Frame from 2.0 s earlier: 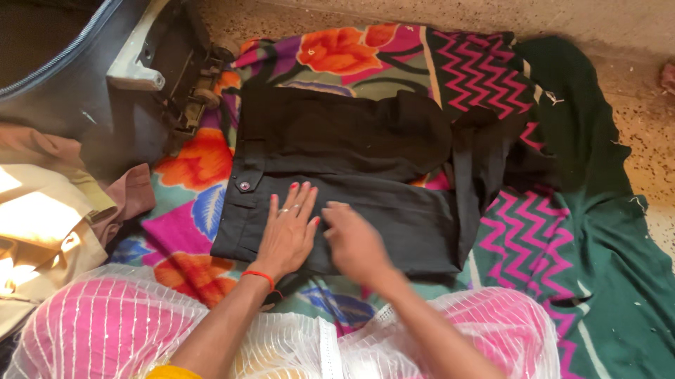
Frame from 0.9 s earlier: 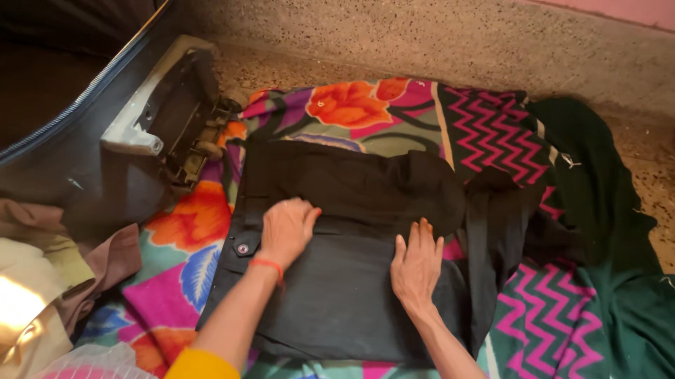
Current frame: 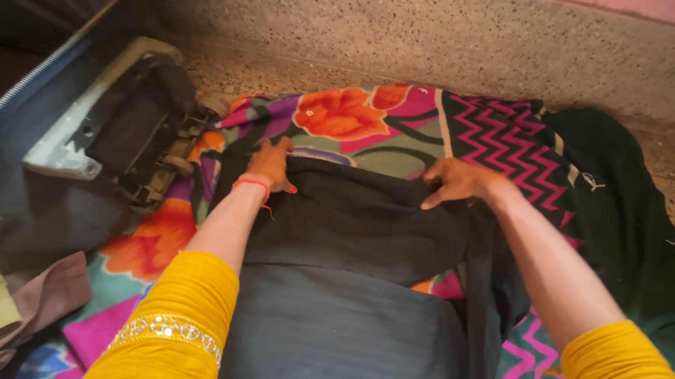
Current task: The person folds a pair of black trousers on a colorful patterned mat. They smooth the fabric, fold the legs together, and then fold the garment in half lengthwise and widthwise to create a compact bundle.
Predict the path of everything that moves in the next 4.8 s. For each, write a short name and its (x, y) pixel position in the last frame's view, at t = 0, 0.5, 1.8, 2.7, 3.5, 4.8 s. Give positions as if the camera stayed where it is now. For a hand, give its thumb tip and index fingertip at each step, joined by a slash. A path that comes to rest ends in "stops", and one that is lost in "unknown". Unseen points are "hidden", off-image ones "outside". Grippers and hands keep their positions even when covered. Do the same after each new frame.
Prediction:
left hand: (292, 192)/(291, 151) (298, 183)/(301, 150) (331, 136)/(322, 129) (328, 191)/(326, 162) (335, 188)/(320, 161) (312, 182)/(295, 152)
right hand: (431, 205)/(432, 188) (420, 188)/(423, 165) (400, 187)/(418, 166) (402, 176)/(429, 154) (407, 194)/(435, 175) (384, 178)/(413, 157)

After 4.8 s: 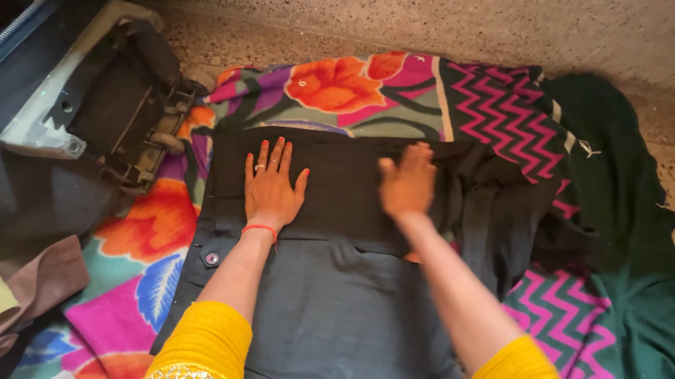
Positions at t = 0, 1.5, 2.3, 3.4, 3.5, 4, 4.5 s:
black trousers: (364, 237) (364, 237) (364, 237) (372, 235) (366, 235) (355, 285) (354, 303)
left hand: (305, 172)/(287, 142) (296, 195)/(282, 164) (295, 196)/(281, 164) (293, 194)/(277, 161) (283, 188)/(262, 156) (225, 187)/(236, 170) (195, 227)/(210, 220)
right hand: (378, 165)/(406, 144) (331, 204)/(354, 173) (351, 172)/(370, 144) (312, 143)/(306, 130) (311, 155)/(301, 139) (288, 230)/(280, 218) (428, 227)/(430, 216)

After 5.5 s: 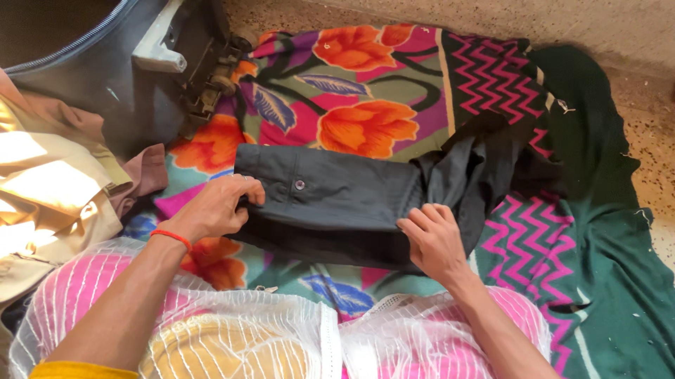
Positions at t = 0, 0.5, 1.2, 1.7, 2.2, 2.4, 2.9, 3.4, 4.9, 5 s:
black trousers: (388, 200) (386, 206) (386, 205) (391, 196) (384, 124) (389, 147) (399, 187) (409, 186) (401, 79) (384, 114)
left hand: (240, 212)/(255, 202) (240, 226)/(250, 221) (248, 240)/(257, 222) (259, 208)/(269, 202) (254, 65)/(264, 34) (250, 156)/(263, 140) (278, 152)/(279, 156) (274, 160)/(290, 143) (249, 73)/(257, 55) (243, 136)/(246, 134)
right hand: (408, 239)/(399, 228) (404, 272)/(403, 270) (385, 266)/(388, 259) (409, 251)/(402, 237) (468, 101)/(461, 95) (447, 134)/(442, 136) (417, 252)/(403, 235) (425, 227)/(425, 222) (476, 126)/(475, 126) (447, 171)/(442, 169)

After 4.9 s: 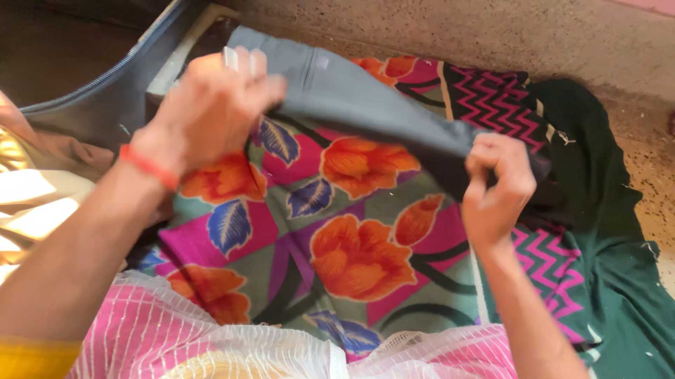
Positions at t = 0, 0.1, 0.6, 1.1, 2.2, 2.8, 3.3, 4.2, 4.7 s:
black trousers: (401, 121) (383, 152) (367, 211) (369, 213) (363, 209) stops
left hand: (250, 115)/(258, 99) (243, 173)/(246, 172) (222, 260)/(239, 238) (233, 251)/(247, 239) (289, 210)/(269, 176) (290, 212)/(269, 180) (280, 215)/(271, 179) (301, 205)/(281, 175) (283, 209)/(270, 177)
right hand: (475, 165)/(474, 166) (448, 208)/(443, 207) (393, 275)/(392, 270) (324, 227)/(319, 215) (353, 210)/(369, 184) (309, 208)/(318, 177) (285, 219)/(295, 189) (360, 203)/(379, 181) (297, 206)/(307, 180)

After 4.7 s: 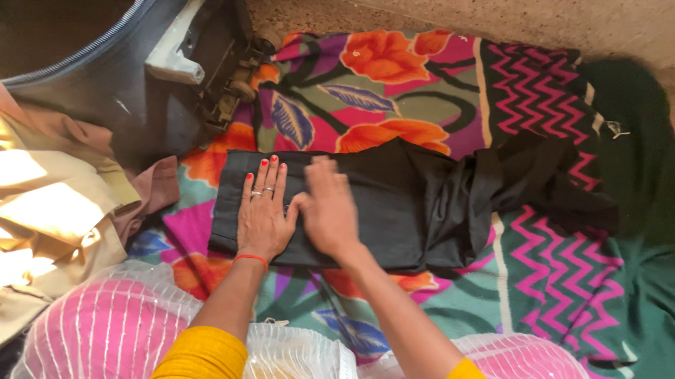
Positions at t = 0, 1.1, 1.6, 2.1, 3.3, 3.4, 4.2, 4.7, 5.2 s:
left hand: (293, 199)/(280, 163) (296, 197)/(282, 163) (294, 200)/(277, 165) (294, 202)/(277, 166) (340, 210)/(323, 176) (339, 211)/(325, 177) (301, 210)/(286, 176) stops
right hand: (308, 196)/(321, 168) (366, 206)/(392, 180) (366, 206)/(393, 181) (300, 205)/(310, 170) (361, 200)/(388, 174) (360, 201)/(388, 175) (309, 201)/(318, 168) (332, 189)/(353, 162) (375, 201)/(401, 177)

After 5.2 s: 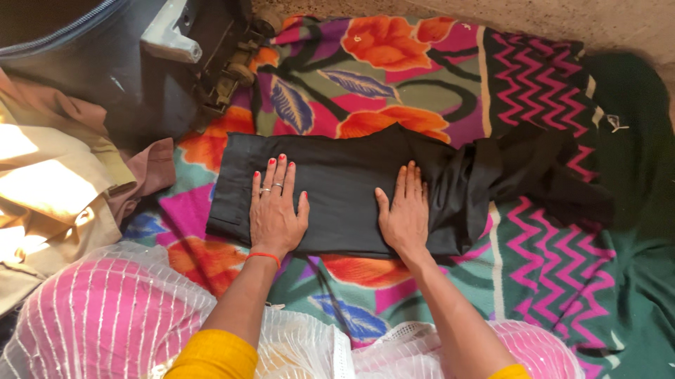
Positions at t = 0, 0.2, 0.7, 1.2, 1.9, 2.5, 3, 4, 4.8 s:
black trousers: (385, 192) (385, 192) (385, 192) (385, 192) (385, 192) (382, 193) (385, 193) (349, 200) (353, 199)
left hand: (304, 195)/(289, 162) (334, 199)/(313, 168) (310, 198)/(299, 164) (304, 198)/(299, 164) (305, 200)/(295, 160) (249, 180)/(203, 157) (254, 192)/(203, 174) (170, 157)/(139, 106) (370, 252)/(367, 242)
right hand: (378, 190)/(405, 166) (378, 190)/(405, 166) (380, 190)/(407, 168) (346, 177)/(366, 147) (364, 201)/(393, 173) (342, 260)/(346, 219) (344, 257)/(342, 217) (324, 262)/(316, 227) (457, 242)/(446, 220)

